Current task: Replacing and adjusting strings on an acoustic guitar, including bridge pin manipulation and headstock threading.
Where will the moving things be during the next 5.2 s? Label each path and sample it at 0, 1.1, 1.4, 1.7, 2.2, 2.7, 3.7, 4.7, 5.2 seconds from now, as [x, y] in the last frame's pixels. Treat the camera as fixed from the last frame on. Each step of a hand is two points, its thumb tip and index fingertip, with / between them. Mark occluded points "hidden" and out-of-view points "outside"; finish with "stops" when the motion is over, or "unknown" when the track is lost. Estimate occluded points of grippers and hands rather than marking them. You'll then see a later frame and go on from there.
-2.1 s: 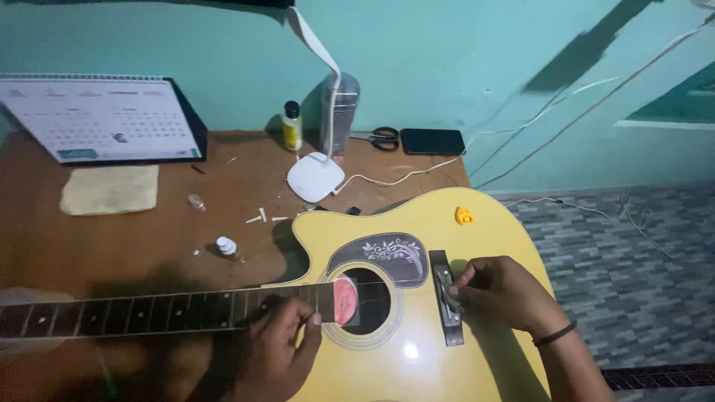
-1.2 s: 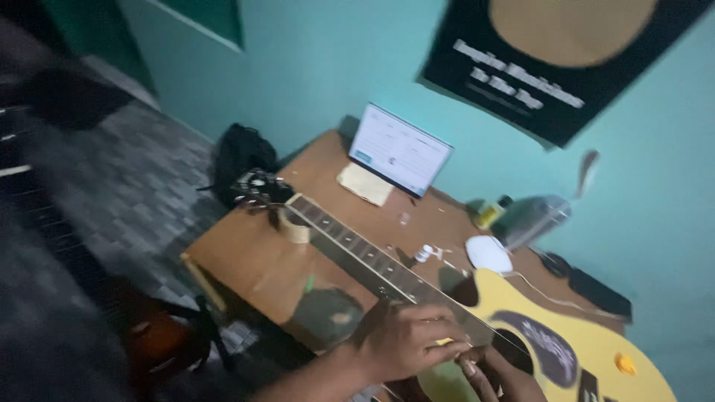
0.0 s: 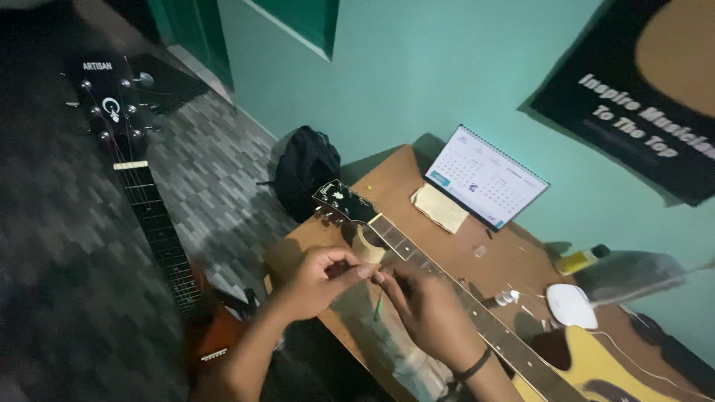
thin steel guitar string: [375, 274] [355, 189] [354, 188] [352, 192] [347, 202] [345, 198] [350, 187] stops
left hand: [368, 272]/[370, 280] [352, 194]/[347, 171] [352, 185]/[350, 174] [348, 194]/[349, 175] [343, 205]/[345, 184] [345, 200]/[347, 201] [347, 188]/[347, 186] [349, 180]/[347, 185] [347, 182]/[345, 190]
right hand: [380, 280]/[374, 283] [358, 186]/[357, 188] [362, 201]/[359, 193] [361, 196]/[356, 194] [351, 199]/[344, 200] [343, 197]/[348, 198] [351, 192]/[346, 193] [350, 187]/[351, 185] [348, 191]/[354, 194]

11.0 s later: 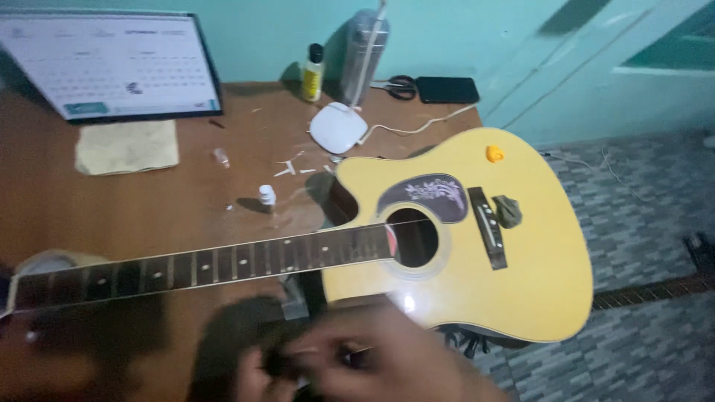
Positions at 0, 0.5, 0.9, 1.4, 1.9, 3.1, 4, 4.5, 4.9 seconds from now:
green-handled small tool: hidden hidden [512, 264] [501, 253] [484, 247] [475, 236] [479, 235] [482, 236] [472, 236]
left hand: [298, 341]/[306, 343] [287, 269]/[281, 262] [438, 275]/[435, 256] [470, 276]/[453, 256] [466, 258]/[473, 247] [472, 245]/[462, 244] [475, 246]/[461, 252] [479, 246]/[466, 256] [465, 244]/[455, 251]
right hand: [304, 365]/[287, 348] [517, 277]/[511, 266] [506, 270]/[499, 247] [498, 260]/[490, 239] [485, 253]/[480, 236] [497, 250]/[496, 223] [490, 255]/[493, 221] stops

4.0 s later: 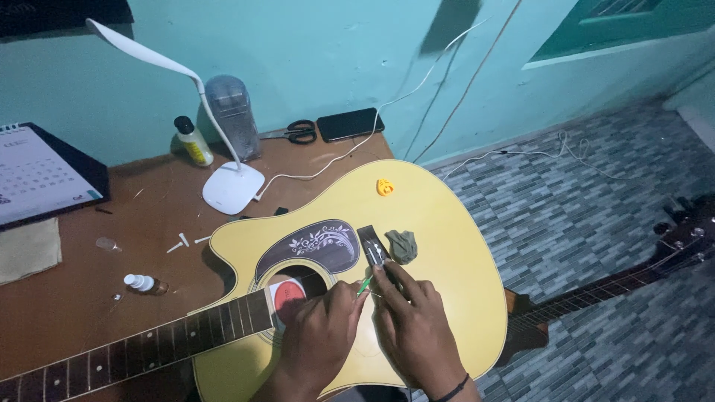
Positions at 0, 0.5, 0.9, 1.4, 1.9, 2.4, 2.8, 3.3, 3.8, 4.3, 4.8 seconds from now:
green-handled small tool: [365, 285] [367, 286] [362, 285] [352, 286] [339, 290] [333, 300] [336, 302] [339, 307] [312, 329] outside outside
left hand: [363, 298]/[346, 308] [364, 299]/[351, 312] [357, 296]/[344, 306] [351, 293]/[333, 296] [338, 299]/[316, 298] [333, 309]/[309, 309] [336, 311]/[312, 311] [340, 314]/[312, 314] [312, 340]/[279, 341] outside outside
right hand: [380, 304]/[373, 269] [378, 305]/[374, 270] [381, 308]/[372, 271] [389, 272]/[388, 256] [419, 252]/[421, 253] [382, 243]/[383, 242] [388, 247]/[389, 257] [409, 237]/[407, 240] [391, 255]/[391, 265] [337, 349]/[331, 342] [258, 257]/[252, 253]

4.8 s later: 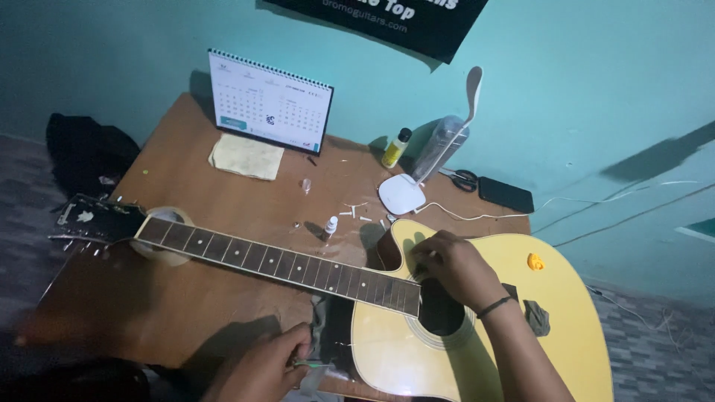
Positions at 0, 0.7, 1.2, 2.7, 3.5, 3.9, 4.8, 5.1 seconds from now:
green-handled small tool: [313, 363] [279, 348] hidden [297, 334] [288, 333] [294, 333] [296, 332] [292, 321]
thin steel guitar string: hidden hidden hidden [527, 320] [520, 319] [518, 319] [538, 330] [501, 351]
right hand: [424, 254]/[415, 249] [472, 333]/[477, 332] [519, 329]/[515, 325] [533, 332]/[527, 330] [520, 335]/[516, 333] [517, 339]/[519, 337] [541, 341]/[553, 346] [514, 359]/[537, 373]

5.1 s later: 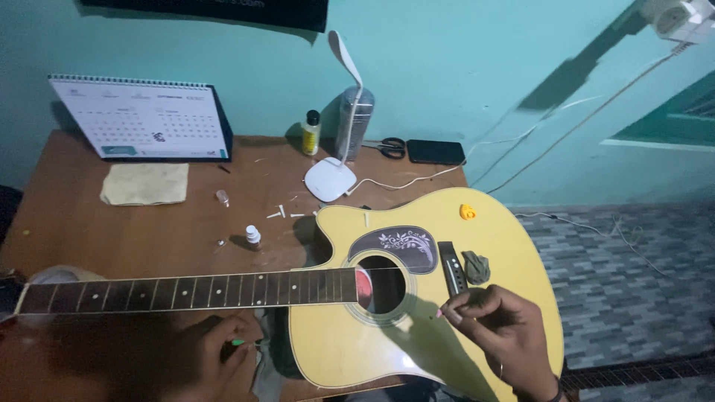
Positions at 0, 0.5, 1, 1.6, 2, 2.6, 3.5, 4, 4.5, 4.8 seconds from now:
thin steel guitar string: [439, 314] [417, 341] outside outside outside outside [447, 360] [466, 306] [457, 304] [458, 306]
left hand: [244, 347]/[248, 339] [268, 385]/[260, 387] outside outside outside outside outside [462, 336]/[449, 344] [452, 336]/[442, 343] [452, 335]/[442, 342]
right hand: [452, 317]/[474, 325] [427, 343]/[450, 353] outside outside outside outside [460, 334]/[463, 328] [474, 280]/[478, 282] [463, 274]/[467, 275] [463, 278]/[465, 274]

